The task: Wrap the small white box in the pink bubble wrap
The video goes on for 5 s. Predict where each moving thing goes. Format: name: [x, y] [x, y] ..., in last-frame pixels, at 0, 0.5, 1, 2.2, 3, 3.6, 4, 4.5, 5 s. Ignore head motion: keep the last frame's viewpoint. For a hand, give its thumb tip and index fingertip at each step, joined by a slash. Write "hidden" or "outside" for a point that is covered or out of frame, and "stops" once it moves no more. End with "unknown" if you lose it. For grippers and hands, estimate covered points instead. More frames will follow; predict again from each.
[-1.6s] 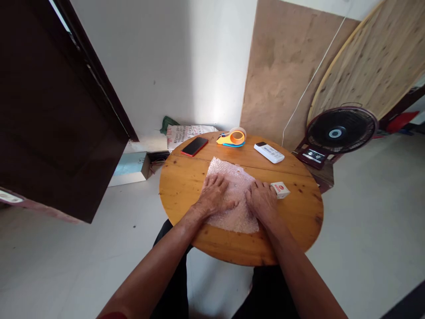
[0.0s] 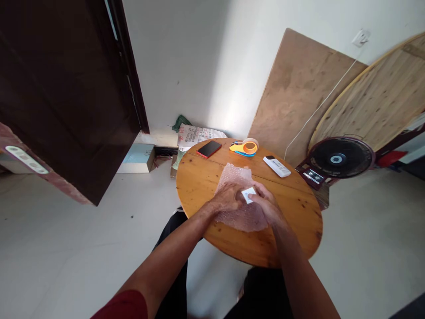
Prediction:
pink bubble wrap sheet: [242, 198] [238, 199] [238, 199] [238, 200] [244, 189] stops
left hand: [240, 202]/[246, 189] [235, 188]/[237, 180] [236, 187]/[237, 180] [230, 223]/[234, 213] [236, 196]/[235, 196] [239, 196]/[239, 190] [245, 194]/[241, 192] [251, 198]/[240, 194] [246, 195]/[238, 194]
right hand: [248, 195]/[247, 182] [244, 205]/[245, 185] [245, 206]/[243, 189] unknown

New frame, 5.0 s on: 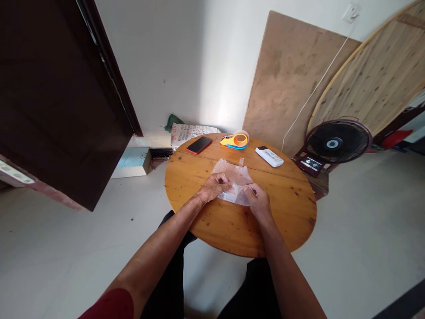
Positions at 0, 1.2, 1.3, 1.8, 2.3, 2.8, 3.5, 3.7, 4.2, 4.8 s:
left hand: [234, 187]/[226, 186] [231, 186]/[231, 184] [231, 185]/[230, 183] [217, 188]/[218, 185] [218, 191]/[209, 184] [219, 184]/[217, 185] [229, 190]/[234, 193] [228, 193]/[235, 194] [233, 192]/[235, 194] [236, 194]/[236, 192]
right hand: [245, 187]/[244, 191] [236, 191]/[232, 187] [236, 191]/[233, 186] [235, 191]/[232, 188] [232, 195]/[233, 188] [231, 195]/[230, 187] [233, 195]/[235, 183] [233, 195]/[235, 182] [237, 198]/[237, 179] [246, 192]/[245, 189]

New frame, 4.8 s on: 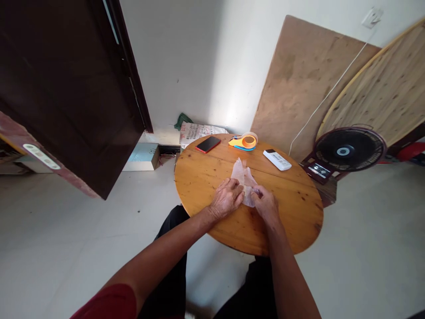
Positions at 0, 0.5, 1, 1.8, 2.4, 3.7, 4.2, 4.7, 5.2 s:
right hand: [253, 193]/[251, 189] [255, 193]/[257, 200] [255, 198]/[256, 203] unknown

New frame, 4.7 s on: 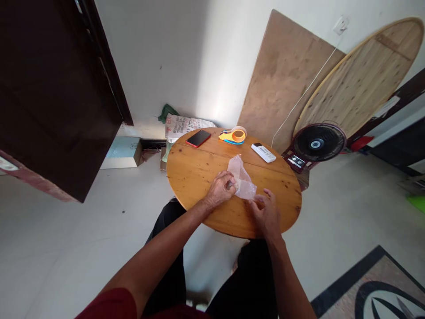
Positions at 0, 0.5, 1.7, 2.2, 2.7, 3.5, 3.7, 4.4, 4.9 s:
pink bubble wrap sheet: [242, 180] [242, 180] [242, 180] [242, 178] [236, 172] [237, 175] [237, 175] [238, 174] [237, 179]
left hand: [232, 187]/[235, 185] [232, 187]/[235, 184] [232, 187]/[234, 184] [232, 188]/[235, 185] [234, 188]/[237, 186] [237, 182]/[233, 182] [239, 182]/[233, 181] [234, 184]/[234, 183] [234, 184]/[238, 178]
right hand: [252, 200]/[255, 200] [253, 199]/[253, 200] [253, 190]/[253, 194] [248, 183]/[253, 177] [237, 176]/[240, 166] [244, 186]/[240, 166] [245, 184]/[239, 167] [245, 166]/[240, 166] [236, 166]/[233, 165]

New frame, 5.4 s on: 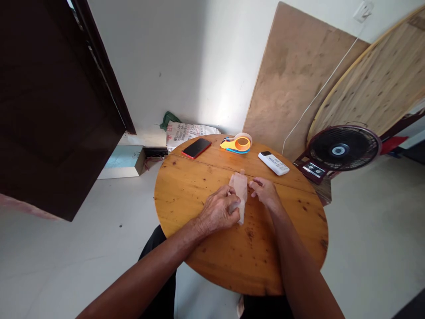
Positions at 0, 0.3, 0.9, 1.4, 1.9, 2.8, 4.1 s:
pink bubble wrap sheet: [239, 194] [240, 193] [238, 191] [241, 191] [243, 193] [238, 196] [235, 211]
left hand: [234, 211]/[241, 204] [235, 211]/[241, 204] [234, 211]/[240, 204] [234, 211]/[239, 205] [235, 210]/[240, 203] [234, 204]/[232, 179] [231, 210]/[234, 205]
right hand: [250, 182]/[250, 181] [242, 181]/[243, 185] [241, 181]/[242, 185] [243, 180]/[243, 181] [246, 188]/[244, 185] [243, 196]/[245, 196] [242, 222]/[236, 214]

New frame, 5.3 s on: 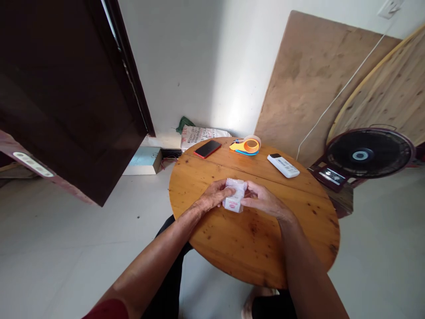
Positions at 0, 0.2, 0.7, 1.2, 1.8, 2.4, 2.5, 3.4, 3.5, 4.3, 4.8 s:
right hand: [241, 201]/[238, 193] [238, 200]/[237, 189] [241, 194]/[239, 184] [240, 196]/[237, 187] [240, 193]/[234, 185] [238, 191]/[231, 187] [239, 192]/[232, 187] [240, 186]/[242, 197] [240, 187]/[239, 197] [242, 186]/[238, 189] [239, 189]/[232, 189]

